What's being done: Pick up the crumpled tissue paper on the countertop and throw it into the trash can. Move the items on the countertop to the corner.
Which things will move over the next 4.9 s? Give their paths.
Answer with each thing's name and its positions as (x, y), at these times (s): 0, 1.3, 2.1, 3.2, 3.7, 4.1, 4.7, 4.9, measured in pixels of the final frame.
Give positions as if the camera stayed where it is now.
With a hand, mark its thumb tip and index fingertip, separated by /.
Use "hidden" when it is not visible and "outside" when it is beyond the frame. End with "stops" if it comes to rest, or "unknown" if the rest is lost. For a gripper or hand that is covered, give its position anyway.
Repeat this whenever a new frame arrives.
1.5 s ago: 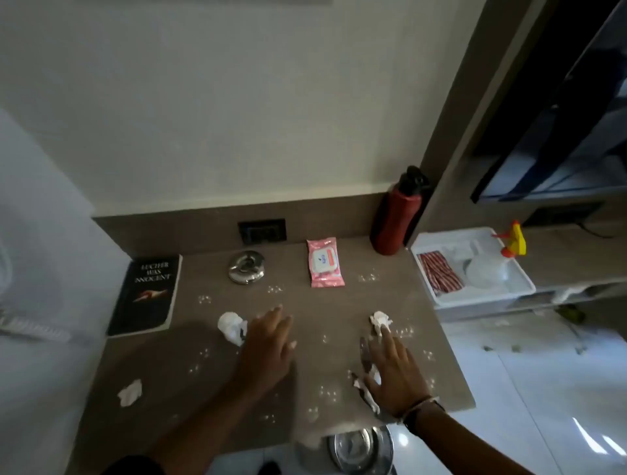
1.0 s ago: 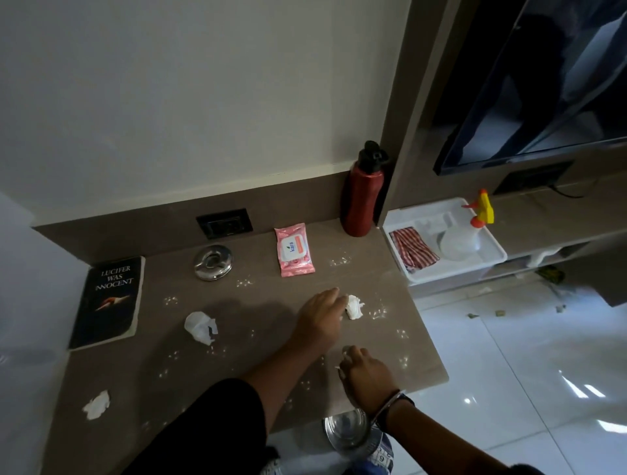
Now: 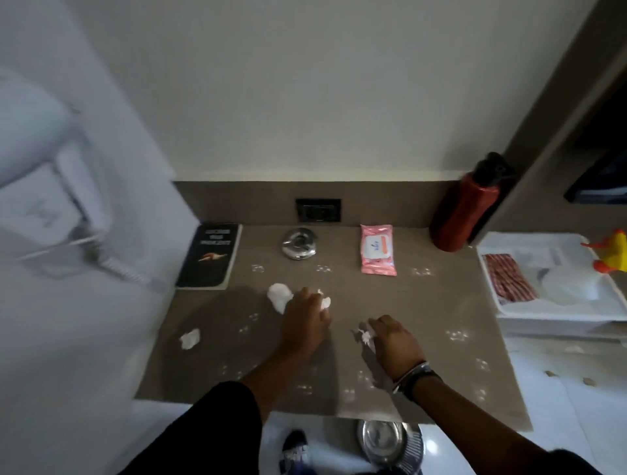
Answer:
crumpled white tissue: (324, 302) (199, 334) (363, 403) (390, 446) hidden hidden hidden hidden
crumpled white tissue: (366, 338) (264, 311) (385, 403) (415, 459) hidden hidden hidden hidden
large crumpled white tissue: (279, 296) (270, 306) (382, 397) (414, 458) hidden hidden hidden hidden
small crumpled white tissue: (190, 339) (197, 335) (363, 405) (391, 447) hidden hidden hidden hidden
left hand: (324, 311)/(321, 307) (201, 339)/(200, 336) (369, 415)/(369, 395) (390, 457)/(391, 438) (396, 451)/(403, 445) (424, 408)/(423, 409) (329, 294)/(327, 281) (311, 282)/(310, 277)
right hand: (375, 344)/(370, 327) (270, 315)/(269, 311) (396, 424)/(386, 401) (419, 469)/(420, 453) (424, 460)/(411, 457) (460, 419)/(453, 409) (371, 301)/(385, 286) (365, 281)/(382, 266)

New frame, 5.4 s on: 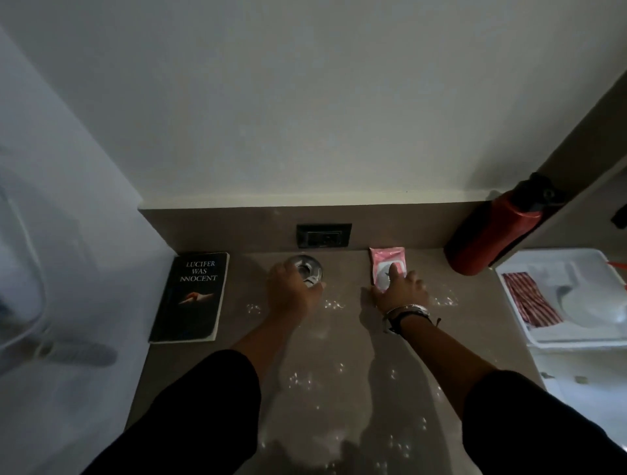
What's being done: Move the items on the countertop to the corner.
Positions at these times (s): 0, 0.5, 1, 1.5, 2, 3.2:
round steel ashtray: (305, 270) (307, 273) (205, 311) (188, 317) (184, 308) (180, 314)
pink wet wipes pack: (388, 267) (385, 268) (253, 277) (193, 274) (193, 268) (201, 268)
left hand: (324, 284)/(299, 266) (328, 286)/(293, 257) (233, 313)/(190, 307) (210, 314)/(168, 314) (206, 307)/(178, 307) (311, 271)/(294, 254)
right hand: (374, 287)/(394, 273) (371, 286)/(390, 269) (261, 307)/(263, 279) (203, 290)/(194, 269) (217, 272)/(213, 261) (464, 221)/(501, 222)

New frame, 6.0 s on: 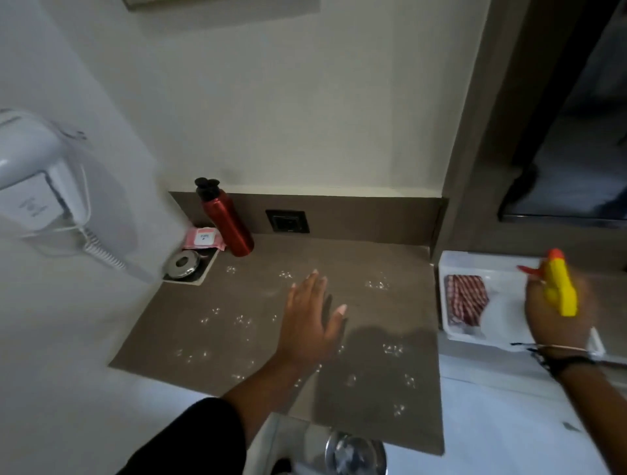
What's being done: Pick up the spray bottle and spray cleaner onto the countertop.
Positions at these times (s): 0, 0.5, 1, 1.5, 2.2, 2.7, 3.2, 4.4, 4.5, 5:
spray bottle with yellow trigger: (524, 311) outside outside (339, 394) (291, 384) (248, 408) (198, 415) outside outside outside
left hand: (340, 303)/(324, 276) (267, 350)/(268, 315) (212, 372)/(221, 342) (181, 360)/(191, 330) (147, 348)/(159, 329) (115, 351)/(130, 330) (88, 367)/(96, 347) (171, 353)/(178, 331) (170, 353)/(178, 331) (197, 340)/(209, 315)
right hand: (541, 273)/(536, 273) (381, 420)/(394, 388) (350, 426)/(365, 405) (347, 333)/(351, 321) (275, 325)/(278, 313) (224, 340)/(233, 339) (168, 357)/(169, 358) (283, 434)/(298, 426) (276, 431)/(287, 428) (331, 420)/(332, 432)

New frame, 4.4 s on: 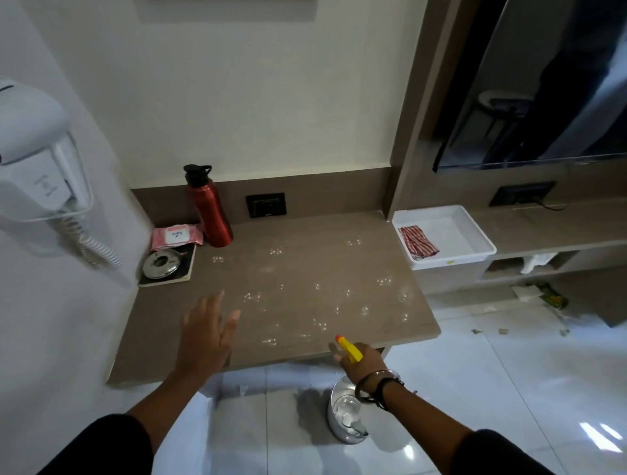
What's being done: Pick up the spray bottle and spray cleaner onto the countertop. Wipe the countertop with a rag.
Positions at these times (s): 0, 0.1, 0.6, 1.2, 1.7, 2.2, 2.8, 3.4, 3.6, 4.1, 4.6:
spray bottle with yellow trigger: (378, 409) (371, 412) (395, 381) (479, 244) (469, 226) stops
red and white striped rag: (418, 242) (418, 242) (418, 242) (418, 242) (418, 242) (418, 242) (413, 240) (436, 220) (423, 237) (423, 283) (388, 300)
left hand: (234, 310)/(222, 299) (233, 310)/(222, 299) (259, 290)/(250, 277) (393, 235)/(375, 228) (423, 222)/(402, 221) (437, 224)/(427, 219) (419, 226)/(412, 222) (430, 213)/(424, 220) (420, 231)/(410, 231) (328, 285)/(318, 274) (319, 316)/(298, 292)
right hand: (336, 358)/(341, 353) (329, 359)/(333, 357) (374, 327)/(377, 336) (474, 211)/(476, 207) (464, 201)/(467, 201) (467, 237)/(470, 240) (421, 240)/(423, 239) (438, 216)/(426, 219) (426, 229)/(417, 236) (426, 286)/(419, 285) (359, 305)/(386, 295)

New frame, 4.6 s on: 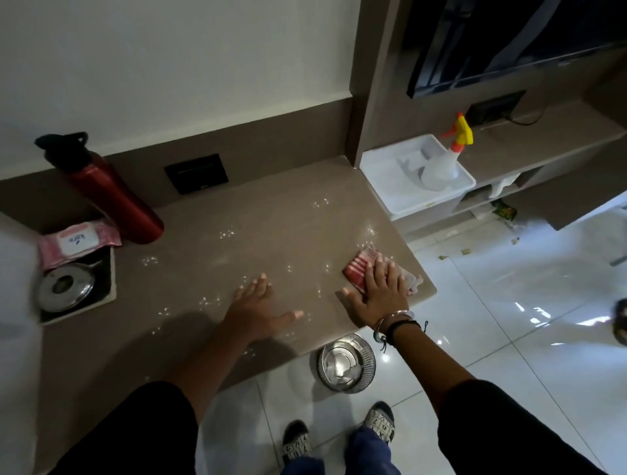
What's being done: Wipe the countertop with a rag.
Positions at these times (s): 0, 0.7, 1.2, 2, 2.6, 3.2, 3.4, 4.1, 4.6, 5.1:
red and white striped rag: (377, 272) (349, 272) (340, 248) (363, 293) (321, 234) (300, 214) (350, 229) (253, 197) (310, 231) (295, 287)
left hand: (300, 310)/(267, 279) (297, 320)/(268, 281) (294, 335)/(269, 279) (302, 326)/(266, 278) (314, 289)/(275, 275) (303, 293)/(269, 277) (301, 294)/(267, 276) (297, 307)/(268, 275) (222, 287)/(189, 267) (209, 282)/(196, 274)
right hand: (345, 287)/(371, 262) (317, 292)/(338, 263) (313, 270)/(331, 243) (351, 322)/(352, 293) (313, 259)/(308, 239) (294, 241)/(290, 219) (342, 253)/(338, 232) (233, 217)/(237, 198) (299, 253)/(300, 234) (287, 319)/(282, 296)

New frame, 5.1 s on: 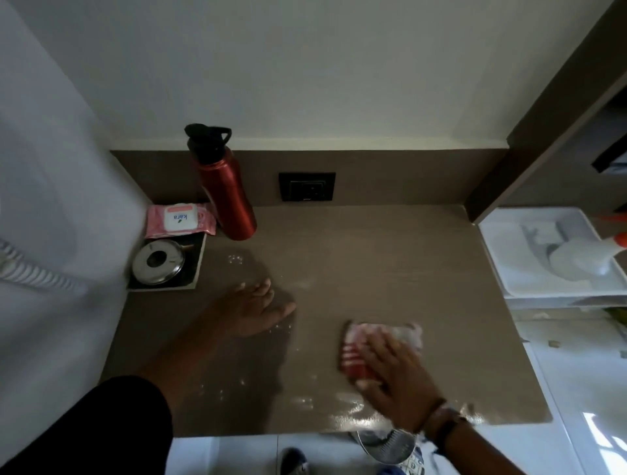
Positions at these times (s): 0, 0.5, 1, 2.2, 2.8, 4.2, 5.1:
red and white striped rag: (378, 348) (338, 359) (388, 336) (470, 348) (401, 316) (293, 319) (227, 274)
left hand: (289, 309)/(274, 289) (293, 312)/(271, 287) (300, 323)/(271, 289) (304, 318)/(270, 288) (232, 334)/(208, 315) (221, 342)/(199, 320) (179, 354)/(157, 337)
right hand: (361, 385)/(357, 349) (314, 397)/(320, 352) (351, 356)/(371, 326) (441, 354)/(452, 334) (378, 338)/(386, 313) (284, 357)/(279, 321) (210, 303)/(211, 269)

